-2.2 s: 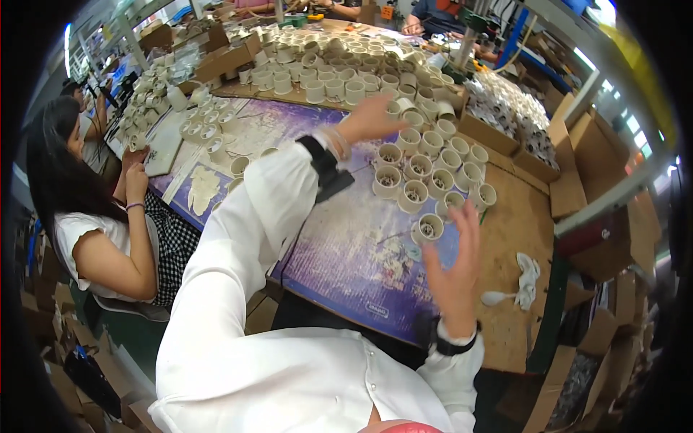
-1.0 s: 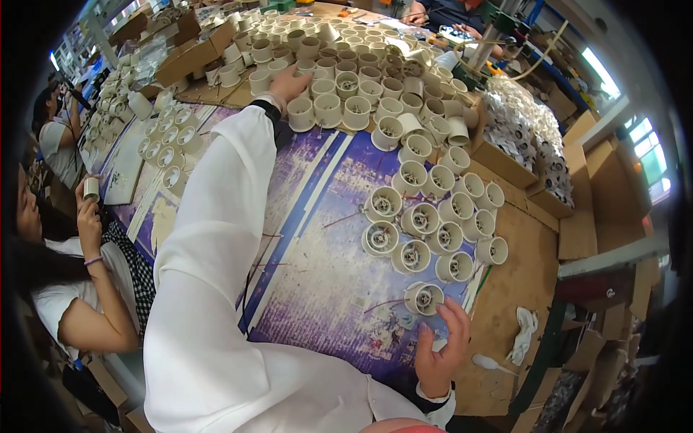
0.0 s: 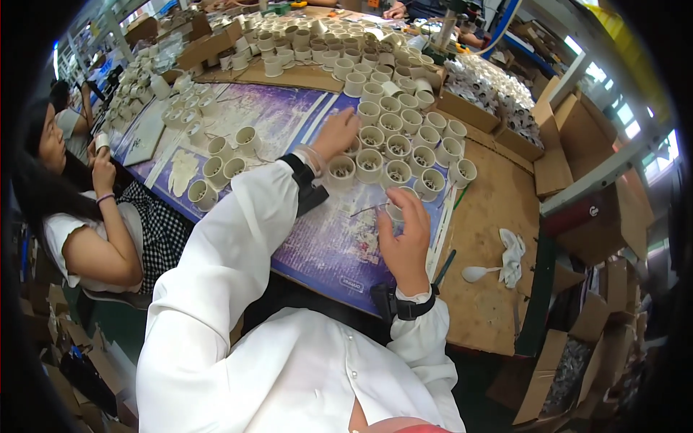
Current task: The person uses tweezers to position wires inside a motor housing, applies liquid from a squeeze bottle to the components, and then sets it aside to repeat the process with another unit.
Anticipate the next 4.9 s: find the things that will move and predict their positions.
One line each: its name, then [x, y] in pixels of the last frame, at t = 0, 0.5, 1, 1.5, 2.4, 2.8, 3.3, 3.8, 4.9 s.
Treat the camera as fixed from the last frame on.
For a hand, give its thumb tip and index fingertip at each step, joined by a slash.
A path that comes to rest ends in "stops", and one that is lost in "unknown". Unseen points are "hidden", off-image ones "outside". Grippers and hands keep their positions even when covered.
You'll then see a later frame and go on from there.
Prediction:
cream motor housing with wires: [341, 171] [341, 171] [341, 171] [341, 171] [341, 171] [355, 195] [346, 222] [352, 227] [348, 222]
cream motor housing with wires: [395, 212] [397, 209] [408, 206] [402, 214] [404, 205] [401, 202] [383, 236] [383, 236] [380, 240]
cream motor housing with wires: [369, 165] [369, 165] [369, 165] [369, 165] [369, 165] [380, 177] [369, 202] [375, 205] [368, 208]
cream motor housing with wires: [430, 184] [430, 184] [430, 184] [430, 184] [430, 184] [430, 184] [408, 211] [401, 215] [401, 215]
left hand: [355, 117]/[348, 105] [318, 129]/[308, 124] [322, 103]/[314, 90] [322, 179]/[315, 160] [361, 160]/[355, 133] [381, 176]/[382, 147] [371, 199]/[377, 172] [375, 202]/[379, 175] [331, 233]/[330, 203]
right hand: [385, 213]/[392, 193] [387, 215]/[394, 195] [397, 214]/[404, 193] [396, 215]/[403, 193] [398, 207]/[412, 189] [390, 212]/[406, 181] [409, 206]/[415, 188] [440, 172]/[448, 158] [382, 242]/[389, 218]

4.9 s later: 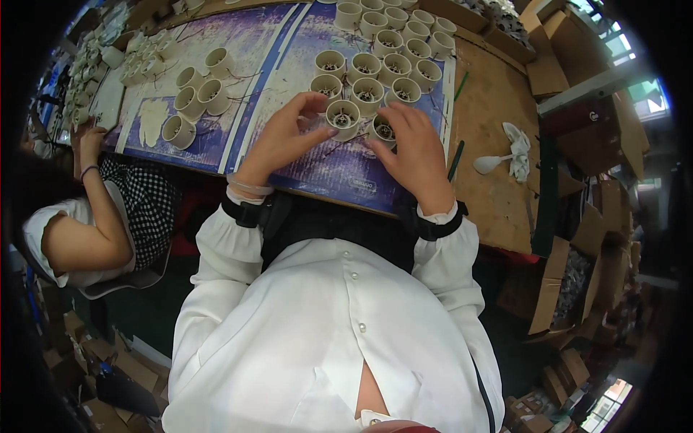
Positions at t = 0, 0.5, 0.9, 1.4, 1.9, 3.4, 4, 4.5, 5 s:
cream motor housing with wires: [342, 119] [339, 118] [310, 108] [322, 84] [330, 84] [337, 103] [347, 122] [346, 129] [329, 113]
cream motor housing with wires: [383, 130] [404, 123] [415, 118] stops
left hand: [327, 131]/[319, 102] [342, 138]/[332, 99] [315, 125]/[315, 80] [295, 80]/[327, 76] [329, 95]/[338, 84] [329, 105]/[336, 76] [348, 132]/[352, 94] [340, 135]/[351, 97] [323, 106]/[339, 93]
right hand: [386, 133]/[390, 105] [405, 137]/[411, 108] [379, 145]/[377, 117] [350, 99]/[354, 88] [341, 108]/[354, 88] [388, 103]/[380, 97] [391, 104]/[384, 102] [386, 105]/[383, 102] [369, 115]/[376, 89]

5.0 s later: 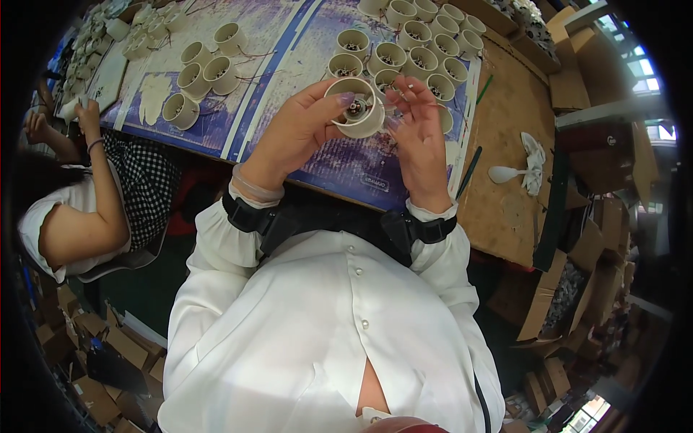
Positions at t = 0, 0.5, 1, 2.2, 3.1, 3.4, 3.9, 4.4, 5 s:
cream motor housing with wires: [353, 106] [355, 114] [345, 110] [332, 127] [337, 127] [344, 124] [342, 128] [346, 133] [345, 133]
black tweezers: [470, 170] [470, 170] [470, 170] [470, 170] [478, 144] [404, 119] [400, 113] [377, 121] [379, 121]
left hand: [346, 97]/[364, 84] [342, 98]/[364, 90] [326, 87]/[357, 85] [347, 142]/[344, 104] [353, 143]/[335, 96] [358, 142]/[340, 96] [354, 147]/[340, 107] [356, 148]/[347, 111] [356, 150]/[345, 112]
right hand: [396, 113]/[404, 85] [387, 114]/[388, 107] [387, 123]/[384, 116] [422, 163]/[426, 152] [487, 166]/[489, 150] [405, 116]/[403, 104] [394, 114]/[399, 105] [369, 130]/[372, 121] [367, 130]/[370, 123]

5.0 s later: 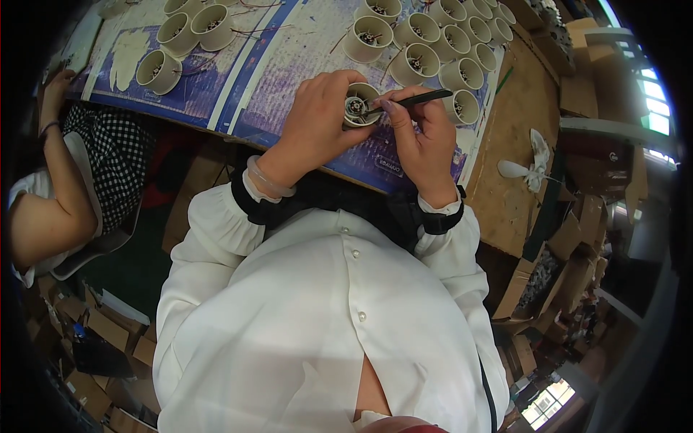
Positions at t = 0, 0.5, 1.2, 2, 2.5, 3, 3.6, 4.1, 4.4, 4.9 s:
cream motor housing with wires: [360, 105] [336, 80] [321, 56] [353, 27] [363, 7] [365, 16] stops
black tweezers: [412, 101] [478, 100] [406, 112] [479, 86] [525, 73] [516, 73] [457, 85] [383, 94] [379, 93] [409, 108]
left hand: [369, 125]/[364, 81] [364, 103]/[343, 58] [355, 72]/[333, 40] [382, 48]/[360, 7] [393, 31]/outside [393, 39]/outside stops
right hand: [389, 106]/[393, 97] [437, 103]/[446, 90] [395, 119]/[401, 108] [458, 90]/[453, 78] [499, 66]/[487, 43] [494, 66]/[472, 47] [481, 63]/[460, 49] [390, 82]/[379, 71] [387, 78]/[378, 69] [376, 97]/[371, 88]

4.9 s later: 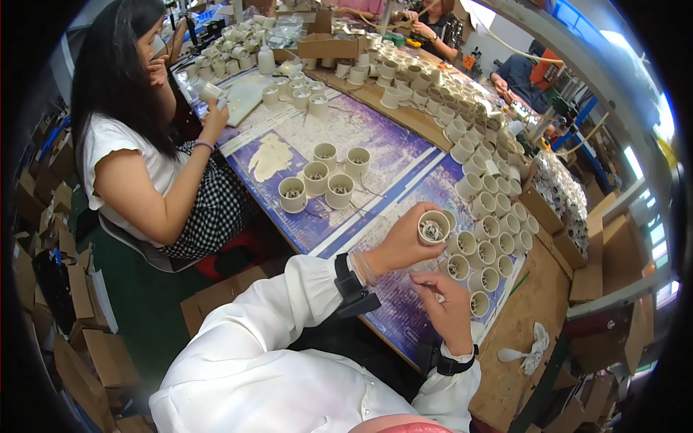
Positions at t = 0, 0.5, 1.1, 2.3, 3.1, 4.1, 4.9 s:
cream motor housing with wires: [433, 227] [418, 253] [400, 282] stops
black tweezers: [437, 297] [431, 281] [461, 273] [432, 277] [428, 275] [435, 272] [430, 275]
right hand: [419, 287]/[418, 280] [420, 281]/[422, 277] [460, 273]/[460, 267] [425, 278]/[426, 273] [416, 281]/[419, 274] [417, 278]/[422, 270] [414, 281]/[419, 275]

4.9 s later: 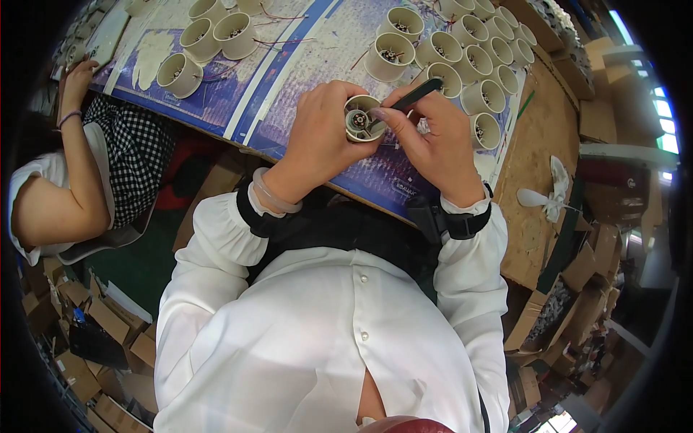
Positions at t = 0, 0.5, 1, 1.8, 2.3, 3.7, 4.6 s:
cream motor housing with wires: [364, 119] [364, 118] [365, 119] [365, 121] [365, 114] [385, 121] [385, 121]
cream motor housing with wires: [390, 56] [390, 56] [390, 56] [390, 56] [390, 56] [321, 124] [272, 142]
black tweezers: [407, 100] [413, 99] [412, 98] [408, 100] [464, 93] [447, 174] [434, 152]
right hand: [385, 113]/[390, 102] [388, 111]/[395, 100] [388, 109]/[394, 98] [387, 114]/[394, 105] [434, 97]/[439, 88] [426, 179]/[430, 167] [404, 173]/[401, 158]

